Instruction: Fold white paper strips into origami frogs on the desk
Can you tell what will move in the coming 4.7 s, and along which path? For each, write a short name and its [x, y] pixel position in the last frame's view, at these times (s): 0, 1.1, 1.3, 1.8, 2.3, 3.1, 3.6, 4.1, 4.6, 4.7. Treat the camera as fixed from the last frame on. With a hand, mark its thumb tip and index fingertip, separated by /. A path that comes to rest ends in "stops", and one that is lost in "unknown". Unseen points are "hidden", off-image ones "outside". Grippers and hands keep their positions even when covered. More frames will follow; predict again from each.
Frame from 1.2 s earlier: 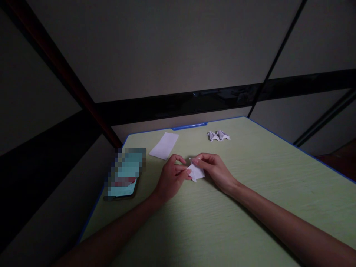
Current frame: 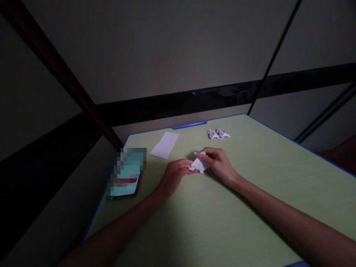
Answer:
partly folded white paper frog: [199, 163] [190, 164] [189, 164] [190, 166] [189, 166] [190, 167] [189, 168] [189, 167] [187, 169] [186, 169]
left hand: [193, 169]/[199, 166] [186, 159]/[187, 163] [186, 160]/[186, 163] [188, 162]/[188, 166] [184, 159]/[188, 165] [185, 159]/[188, 165] [185, 159]/[187, 167] [185, 157]/[187, 166] [186, 159]/[185, 168] [186, 159]/[185, 168]
right hand: [196, 155]/[199, 161] [191, 169]/[195, 164] [190, 167]/[193, 164] [192, 164]/[188, 162] [196, 164]/[188, 164] [197, 166]/[194, 173] [196, 168]/[192, 175] [196, 169]/[193, 176] [195, 173]/[189, 178] [194, 173]/[189, 174]

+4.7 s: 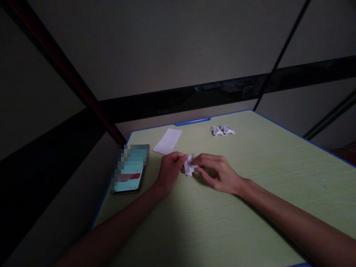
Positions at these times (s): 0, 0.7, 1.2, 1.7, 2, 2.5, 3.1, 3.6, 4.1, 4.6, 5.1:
partly folded white paper frog: [189, 165] [193, 169] [192, 169] [190, 164] [191, 163] [191, 164] [190, 163] [191, 163] [192, 165] [191, 165] [196, 173]
left hand: [189, 156]/[188, 164] [193, 160]/[191, 167] [193, 159]/[191, 167] [192, 159]/[189, 165] [196, 163]/[193, 163] [196, 165]/[192, 164] [195, 162]/[191, 162] [196, 164]/[192, 161] [199, 166]/[193, 163] [198, 166]/[191, 160] [203, 177]/[194, 162]
right hand: [198, 169]/[192, 170] [192, 165]/[195, 171] [191, 164]/[196, 173] [190, 172]/[192, 171] [191, 173]/[193, 170] [192, 173]/[195, 169] [194, 162]/[194, 167] [195, 164]/[195, 167] [195, 166]/[196, 168] [195, 165]/[199, 169] [193, 167]/[199, 172]

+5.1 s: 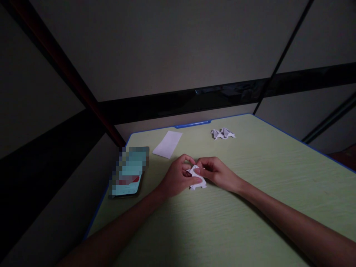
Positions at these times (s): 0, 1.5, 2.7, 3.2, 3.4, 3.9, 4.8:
partly folded white paper frog: [196, 177] [194, 173] [191, 168] [190, 166] [190, 167] [191, 168] [194, 173]
left hand: [204, 181]/[194, 166] [202, 175]/[194, 163] [199, 170]/[191, 158] [196, 168]/[189, 157] [197, 168]/[190, 157] [199, 171]/[192, 159] [202, 178]/[195, 161]

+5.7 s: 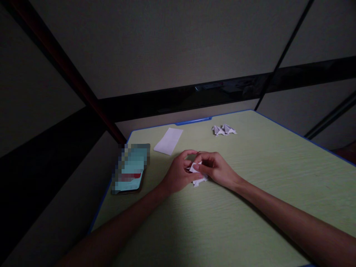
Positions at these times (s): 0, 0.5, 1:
partly folded white paper frog: [197, 174] [193, 165] [195, 169]
left hand: [205, 178]/[198, 155] [201, 167]/[191, 150] [205, 173]/[196, 154]

